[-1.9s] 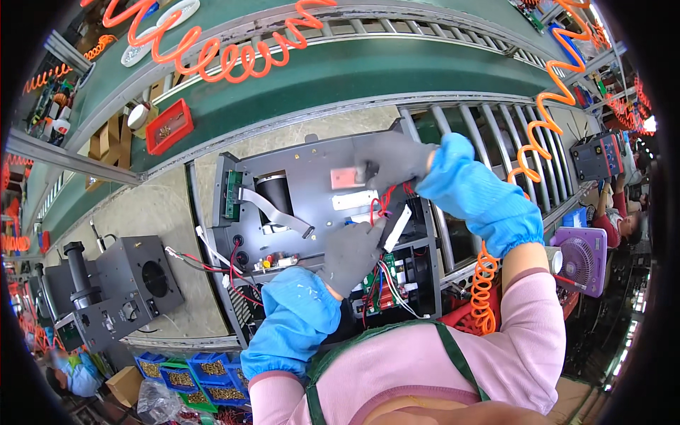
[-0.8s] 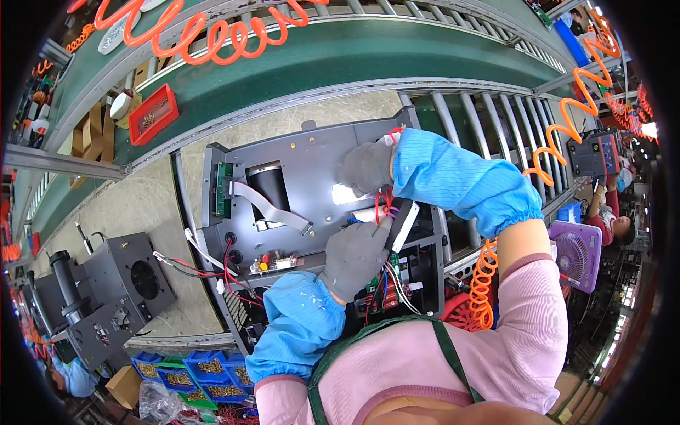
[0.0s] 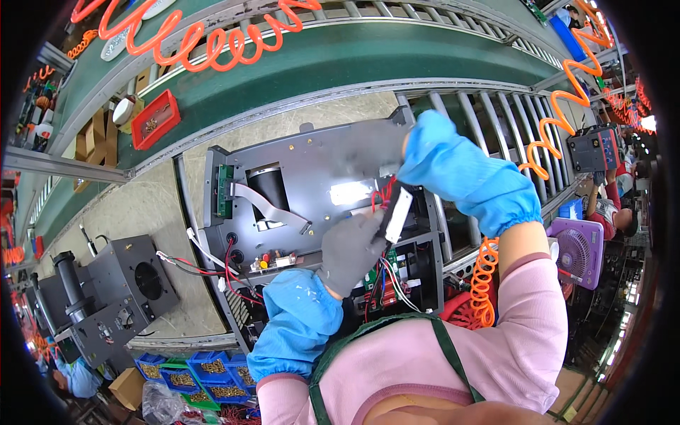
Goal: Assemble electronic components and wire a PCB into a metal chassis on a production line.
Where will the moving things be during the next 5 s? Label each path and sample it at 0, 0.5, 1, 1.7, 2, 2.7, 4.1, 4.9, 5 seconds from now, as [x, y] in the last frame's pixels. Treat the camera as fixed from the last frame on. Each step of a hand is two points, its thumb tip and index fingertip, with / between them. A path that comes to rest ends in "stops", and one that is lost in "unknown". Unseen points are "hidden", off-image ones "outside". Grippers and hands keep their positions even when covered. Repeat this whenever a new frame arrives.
left hand: [378, 234]/[380, 211] [309, 219]/[355, 200] [333, 182]/[342, 170] [335, 185]/[337, 173] [338, 186]/[336, 173] [332, 188]/[339, 173] [313, 184]/[323, 172] [333, 192]/[344, 173] [337, 185]/[340, 176]
right hand: [351, 169]/[346, 160] [374, 233]/[368, 222] [382, 159]/[374, 151] [363, 159]/[356, 153] [358, 158]/[348, 152] [360, 192]/[355, 178] [355, 193]/[356, 182] [361, 194]/[359, 181] [382, 193]/[378, 179]

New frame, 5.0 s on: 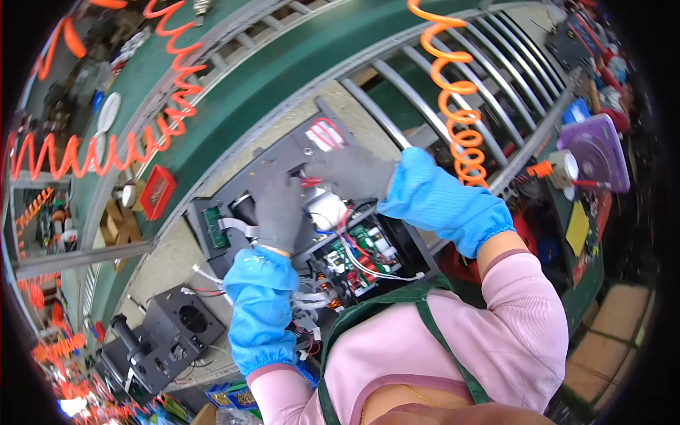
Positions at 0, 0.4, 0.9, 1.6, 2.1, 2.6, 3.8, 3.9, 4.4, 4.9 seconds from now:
pneumatic screwdriver: hidden hidden [471, 227] [381, 100] [332, 153] [336, 151] [336, 133] [334, 136] [337, 127] [302, 129]
orange coiled air hose: [463, 127] [463, 127] [438, 141] outside [416, 69] [428, 65] [410, 41] [418, 52] [394, 32] [345, 8]
left hand: [291, 191]/[292, 183] [286, 197]/[288, 185] [285, 198]/[285, 183] [306, 193]/[300, 182] [313, 188]/[306, 179] [308, 187]/[304, 176] [317, 184]/[307, 178] [313, 185]/[309, 178] stops
right hand: [324, 184]/[318, 173] [460, 274]/[456, 265] [464, 238]/[466, 225] [346, 139]/[330, 83] [292, 189]/[288, 166] [303, 178]/[292, 157] [304, 171]/[292, 137] [303, 179]/[288, 146] [308, 160]/[298, 134] [290, 171]/[279, 147]

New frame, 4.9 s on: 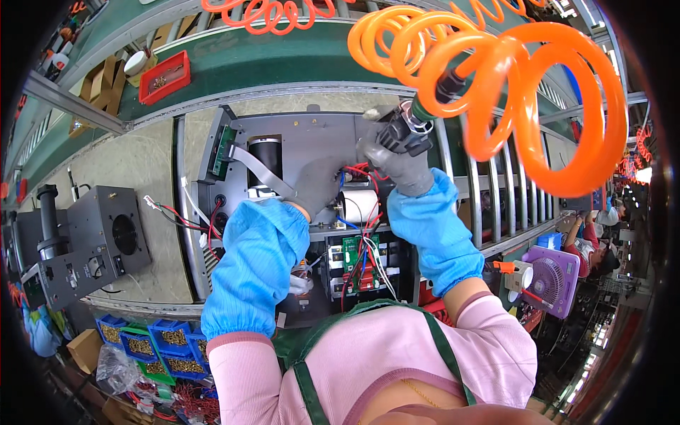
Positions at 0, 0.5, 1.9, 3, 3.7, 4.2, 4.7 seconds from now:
pneumatic screwdriver: [409, 125] [418, 149] [407, 138] [377, 155] [376, 155] [366, 151] [372, 146]
orange coiled air hose: [489, 69] [495, 127] [504, 101] [455, 122] [460, 127] [442, 125] [447, 112]
left hand: [340, 174]/[347, 164] [340, 174]/[348, 162] [328, 180]/[332, 161] [328, 179]/[333, 164] [330, 174]/[331, 163] [329, 177]/[334, 150] [331, 181]/[329, 159]
right hand: [369, 150]/[374, 123] [372, 160]/[383, 130] [351, 146]/[359, 148] [344, 180]/[337, 141] [335, 174]/[340, 138] [327, 171]/[333, 139] [332, 169]/[347, 140]

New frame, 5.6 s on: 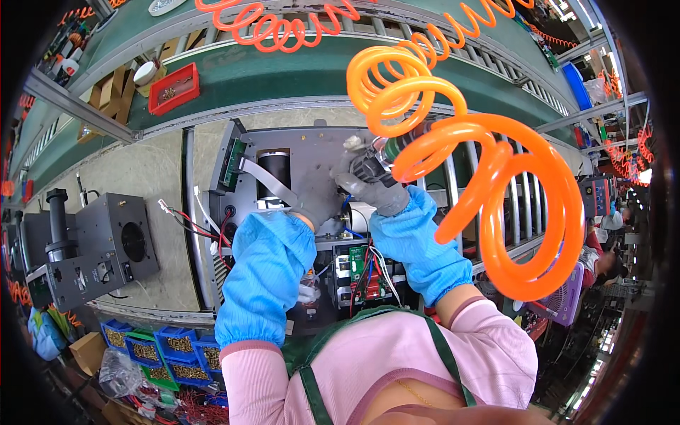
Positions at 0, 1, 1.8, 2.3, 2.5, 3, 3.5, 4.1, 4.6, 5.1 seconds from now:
pneumatic screwdriver: [378, 161] [448, 155] [431, 204] [433, 211] [439, 188] [427, 172] [427, 170] [427, 172] [436, 169] [473, 288]
orange coiled air hose: [452, 127] [566, 126] [487, 206] [473, 181] [484, 165] [488, 146] [486, 141] [485, 149] [499, 145] [510, 234]
left hand: [341, 191]/[338, 175] [341, 192]/[345, 181] [341, 192]/[345, 180] [344, 190]/[348, 180] [343, 192]/[347, 182] [343, 191]/[345, 181] [343, 190]/[346, 180] [342, 190]/[347, 179] [341, 192]/[345, 179] [374, 245]/[356, 209]
right hand: [341, 183]/[347, 157] [387, 162]/[394, 150] [388, 194]/[395, 184] [393, 209]/[399, 183] [399, 183]/[400, 166] [381, 174]/[394, 155] [393, 168]/[400, 153] [401, 165]/[401, 156] [400, 177]/[406, 150] [474, 281]/[469, 272]

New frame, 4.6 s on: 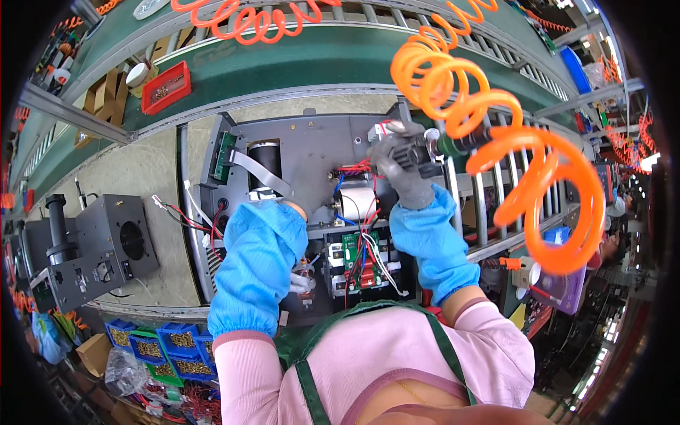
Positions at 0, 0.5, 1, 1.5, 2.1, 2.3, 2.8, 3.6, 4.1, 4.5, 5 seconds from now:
pneumatic screwdriver: [425, 151] [473, 274] [437, 279] [431, 292] hidden hidden hidden hidden hidden hidden hidden
orange coiled air hose: [489, 122] [522, 231] [546, 291] [547, 273] [493, 304] stops
thin white and black connector leads: [379, 263] [379, 263] [358, 280] [346, 209] [340, 169] [332, 162] stops
thick white cables with ring terminals: [301, 283] [301, 283] [301, 283] [301, 283] [301, 283] [301, 283] [311, 276] [303, 287] [329, 291] [318, 294] [310, 305]
left hand: [333, 180]/[336, 167] [364, 232]/[345, 196] [352, 239]/[343, 205] [334, 204]/[342, 188] [319, 191]/[328, 142] [254, 215]/[235, 183] [317, 273]/[316, 251] [303, 280]/[305, 268] [321, 293]/[331, 283] [324, 297]/[330, 289] [311, 307]/[320, 304]
right hand: [388, 161]/[393, 133] [473, 266]/[468, 258] [429, 275]/[434, 269] [435, 278]/[437, 277] [429, 277]/[427, 280] [431, 276]/[428, 280] [455, 273]/[448, 284] [338, 309]/[335, 303] [328, 294]/[333, 305] [354, 313]/[361, 304] [353, 315]/[362, 305]

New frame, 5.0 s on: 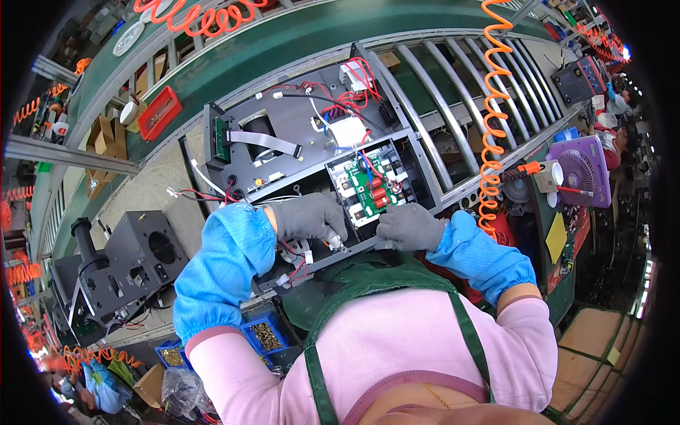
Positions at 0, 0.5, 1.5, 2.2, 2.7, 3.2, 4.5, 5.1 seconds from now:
thick white cables with ring terminals: [333, 240] [336, 248] [331, 234] [339, 233] [321, 214] [332, 199] hidden hidden
black ring with red wires: hidden hidden hidden hidden hidden hidden [249, 403] outside
left hand: [335, 242]/[343, 238] [334, 248]/[336, 240] [340, 231]/[337, 229] [335, 224]/[330, 219] [318, 206]/[313, 197] [323, 199]/[323, 198] [251, 393]/[251, 394] outside
right hand: [382, 246]/[388, 234] [381, 247]/[388, 236] [380, 246]/[384, 238] [383, 243]/[387, 236] [312, 193]/[315, 185] [311, 194]/[322, 197] [287, 255]/[280, 249] [251, 252]/[242, 247]

